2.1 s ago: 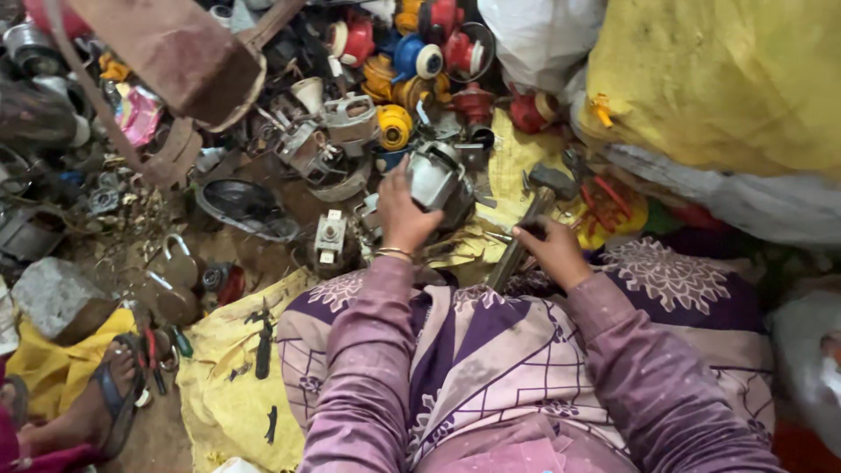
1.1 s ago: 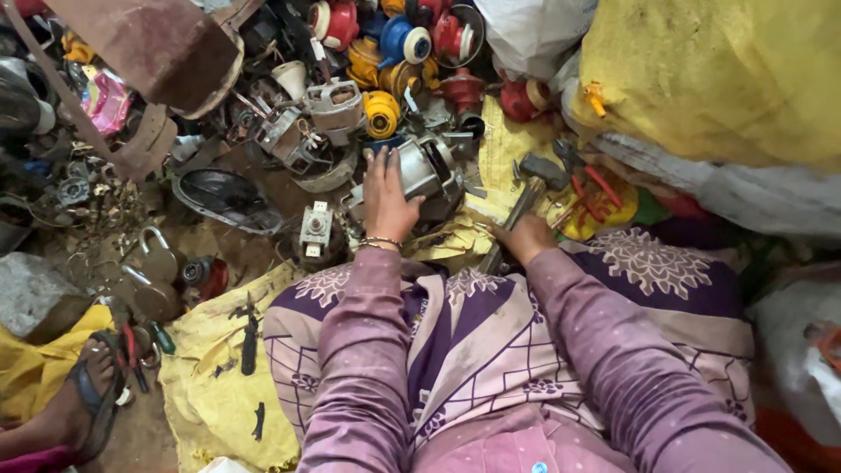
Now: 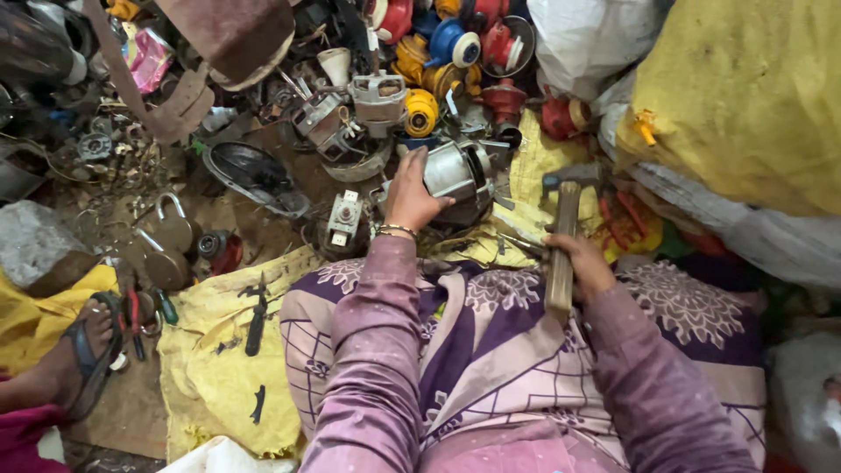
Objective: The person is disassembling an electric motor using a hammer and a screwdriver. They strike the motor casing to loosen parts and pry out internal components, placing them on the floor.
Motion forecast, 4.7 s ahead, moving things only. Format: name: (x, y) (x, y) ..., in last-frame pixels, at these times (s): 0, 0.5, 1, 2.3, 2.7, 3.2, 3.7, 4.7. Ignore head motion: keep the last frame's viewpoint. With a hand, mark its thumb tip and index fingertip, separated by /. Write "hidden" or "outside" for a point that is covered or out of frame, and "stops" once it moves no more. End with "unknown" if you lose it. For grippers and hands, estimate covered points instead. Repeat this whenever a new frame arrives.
wooden-handled hammer: (565, 230) (757, 76) (527, 183) (533, 186) (543, 193) (553, 191) (543, 192) (498, 181)
left hand: (451, 201)/(422, 147) (452, 197)/(423, 146) (446, 200)/(421, 143) (444, 201)/(422, 142) (458, 191)/(417, 147) (452, 175)/(418, 139) (465, 202)/(433, 135) (461, 197)/(433, 137)
right hand: (548, 235)/(549, 234) (618, 114)/(657, 89) (516, 222)/(528, 209) (516, 224)/(522, 221) (530, 223)/(531, 236) (539, 220)/(536, 232) (531, 222)/(532, 237) (497, 202)/(507, 205)

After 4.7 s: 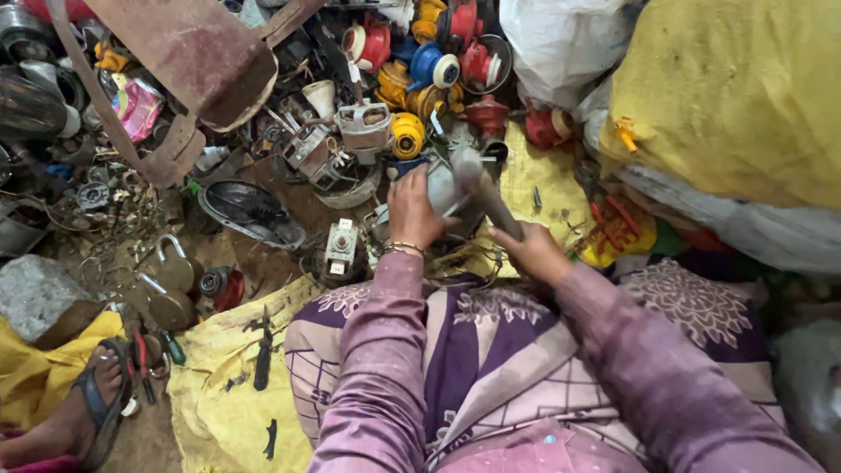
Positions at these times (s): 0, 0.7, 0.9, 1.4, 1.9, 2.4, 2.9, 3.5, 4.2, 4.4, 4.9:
wooden-handled hammer: (491, 204) (496, 202) (510, 205) (614, 149) (566, 174) (502, 208) (557, 202) (549, 222) (550, 219) (556, 210) (521, 167)
left hand: (456, 219)/(426, 163) (457, 219)/(428, 161) (459, 215)/(428, 159) (455, 217)/(426, 160) (446, 219)/(425, 160) (444, 223)/(421, 163) (451, 217)/(423, 161) (449, 209)/(396, 167) (442, 228)/(418, 165) stops
right hand: (491, 224)/(501, 226) (510, 225)/(517, 238) (514, 232)/(522, 257) (567, 210)/(553, 209) (563, 197)/(565, 228) (507, 229)/(520, 256) (560, 226)/(553, 256) (533, 234)/(535, 250) (531, 236)/(535, 251) (547, 229)/(543, 257) (510, 203)/(512, 217)

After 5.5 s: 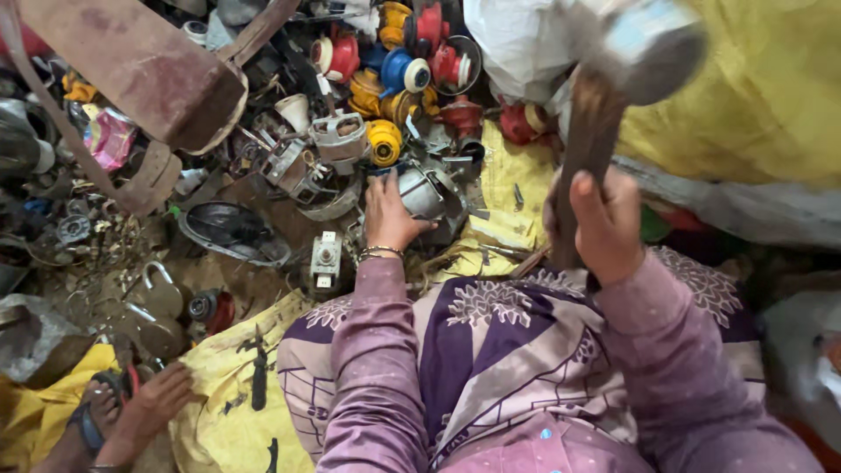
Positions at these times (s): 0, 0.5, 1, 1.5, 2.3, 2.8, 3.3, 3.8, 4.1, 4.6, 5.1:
wooden-handled hammer: (598, 125) (492, 212) (624, 109) (508, 209) (556, 223) (552, 215) (549, 227) stops
silver electric motor casing: (420, 192) (421, 195) (423, 195) (422, 193) (401, 202) (401, 202) (401, 202) (401, 202) (401, 202) (401, 202) (418, 204)
round metal end cap: hidden hidden hidden hidden hidden (468, 142) (473, 230) (446, 212) (447, 212) (499, 271) (499, 271)
left hand: (433, 226)/(390, 169) (434, 229)/(402, 172) (438, 225)/(399, 170) (434, 223)/(395, 171) (448, 207)/(427, 150) (485, 161)/(463, 130) (487, 254)/(463, 211) (417, 202)/(460, 203) (420, 202)/(463, 203) (473, 231)/(451, 193) (432, 232)/(400, 175)
right hand: (587, 182)/(559, 201) (487, 220)/(490, 243) (583, 195)/(550, 195) (502, 224)/(507, 253) (548, 204)/(541, 215) (555, 190)/(541, 201) (554, 199)/(543, 214) (554, 203)/(546, 219) (555, 202)/(547, 216) (562, 204)/(548, 216) (563, 202)/(547, 214)

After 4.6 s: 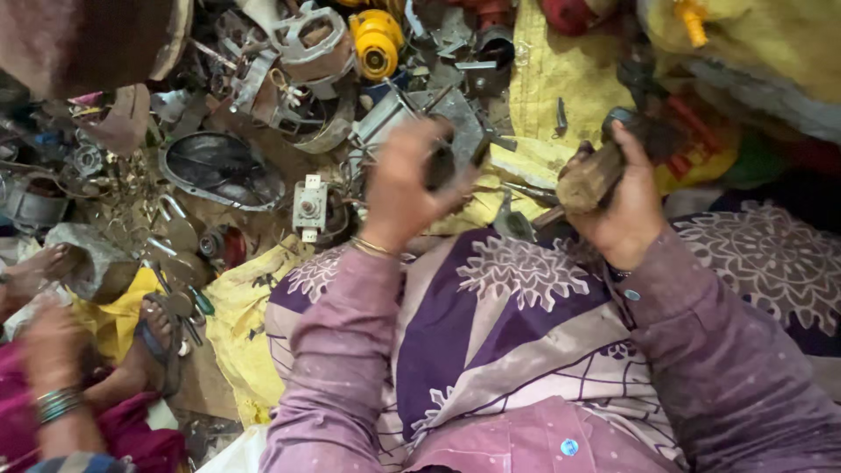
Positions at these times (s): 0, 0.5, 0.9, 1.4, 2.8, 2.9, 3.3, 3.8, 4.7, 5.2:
wooden-handled hammer: (598, 171) (613, 187) (614, 181) (580, 185) (547, 197) (551, 196) (547, 197) (576, 199) (635, 182) (388, 274)
silver electric motor casing: (388, 125) (411, 127) (409, 124) (448, 148) (388, 126) (380, 120) (324, 127) (313, 125) stops
motor rotor with disc: hidden hidden hidden hidden hidden hidden (412, 168) (419, 130) (449, 174) (548, 152)
left hand: (472, 180)/(441, 124) (432, 166)/(381, 90) (417, 138)/(380, 103) (393, 144)/(442, 133) (334, 137)/(367, 123) (328, 136)/(362, 118) (341, 151)/(289, 112) (424, 165)/(410, 149) (440, 208)/(448, 150) (419, 189)/(412, 167)
right hand: (617, 129)/(593, 146) (618, 128)/(591, 145) (619, 128)/(594, 143) (617, 124)/(593, 142) (622, 126)/(595, 148) (622, 126)/(596, 146) (617, 126)/(590, 144) (617, 120)/(587, 139) (578, 136)/(536, 160) (516, 187)/(544, 126)

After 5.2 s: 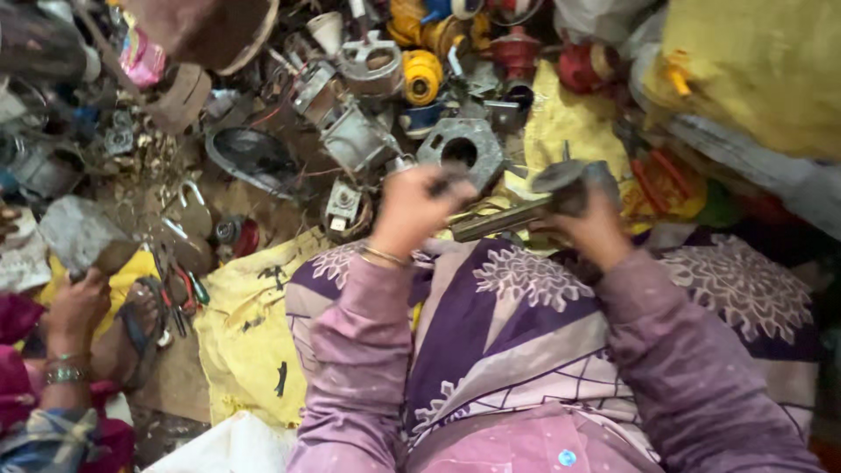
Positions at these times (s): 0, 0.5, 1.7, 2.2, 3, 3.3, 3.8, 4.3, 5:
silver electric motor casing: (357, 141) (366, 130) (510, 206) (520, 196) (473, 159) (478, 162) (476, 158) stops
motor rotor with disc: (568, 187) hidden hidden hidden (661, 171) stops
small metal fragment: hidden hidden hidden hidden hidden hidden hidden (560, 155) (579, 173)
left hand: (465, 196)/(458, 180) (396, 140)/(338, 117) (475, 198)/(475, 156) (477, 181)/(489, 150) (458, 133)/(456, 123) (461, 128)/(464, 125) (448, 119)/(453, 119) (442, 116)/(447, 119) (441, 113)/(448, 114)
right hand: (538, 212)/(564, 169) (635, 187)/(651, 183) (501, 232)/(533, 171) (500, 233)/(547, 164) (614, 213)/(632, 183) (596, 243)/(619, 237) (534, 186)/(541, 174) (553, 166)/(563, 157) (521, 160)/(514, 144)

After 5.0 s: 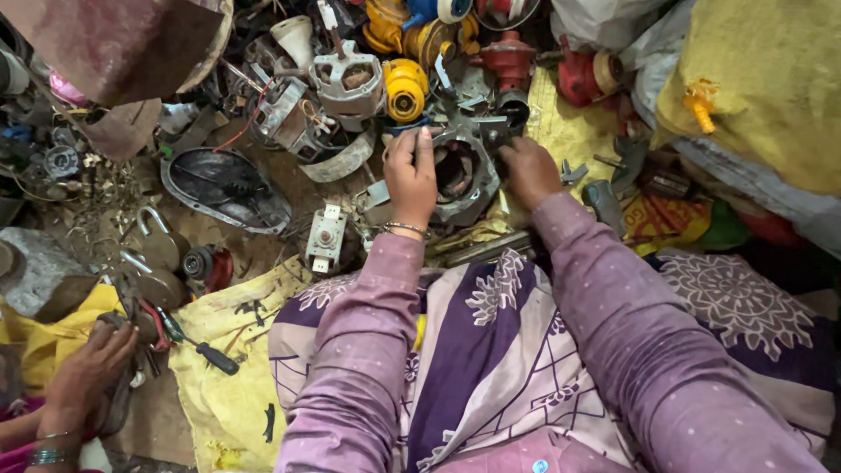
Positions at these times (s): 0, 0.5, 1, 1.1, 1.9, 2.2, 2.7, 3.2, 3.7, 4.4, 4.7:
reddish screwdriver: (555, 259) (555, 259) (555, 259) (555, 259) (555, 259) (555, 259) (555, 259) (549, 269) (567, 299) (503, 269) (513, 276)
broken gray metal bracket: (489, 125) (472, 93) (491, 68) (509, 72) (528, 95) (481, 110) stops
left hand: (425, 133)/(432, 132) (427, 135)/(431, 133) (429, 130)/(433, 132) (429, 130)/(433, 132) (429, 133)/(433, 133) (430, 131)/(433, 133) (432, 131)/(436, 135) (414, 129)/(434, 130) (412, 133)/(448, 122) (435, 141)/(462, 139) (444, 139)/(464, 139)
right hand: (508, 169)/(500, 152) (477, 115)/(485, 92) (505, 99)/(505, 86) (524, 102)/(526, 86) (570, 83)/(574, 70) (578, 124)/(587, 110) (636, 215)/(653, 197) (544, 271)/(557, 252) (659, 275)/(633, 271) (558, 300)/(544, 274) (563, 284)/(541, 283)

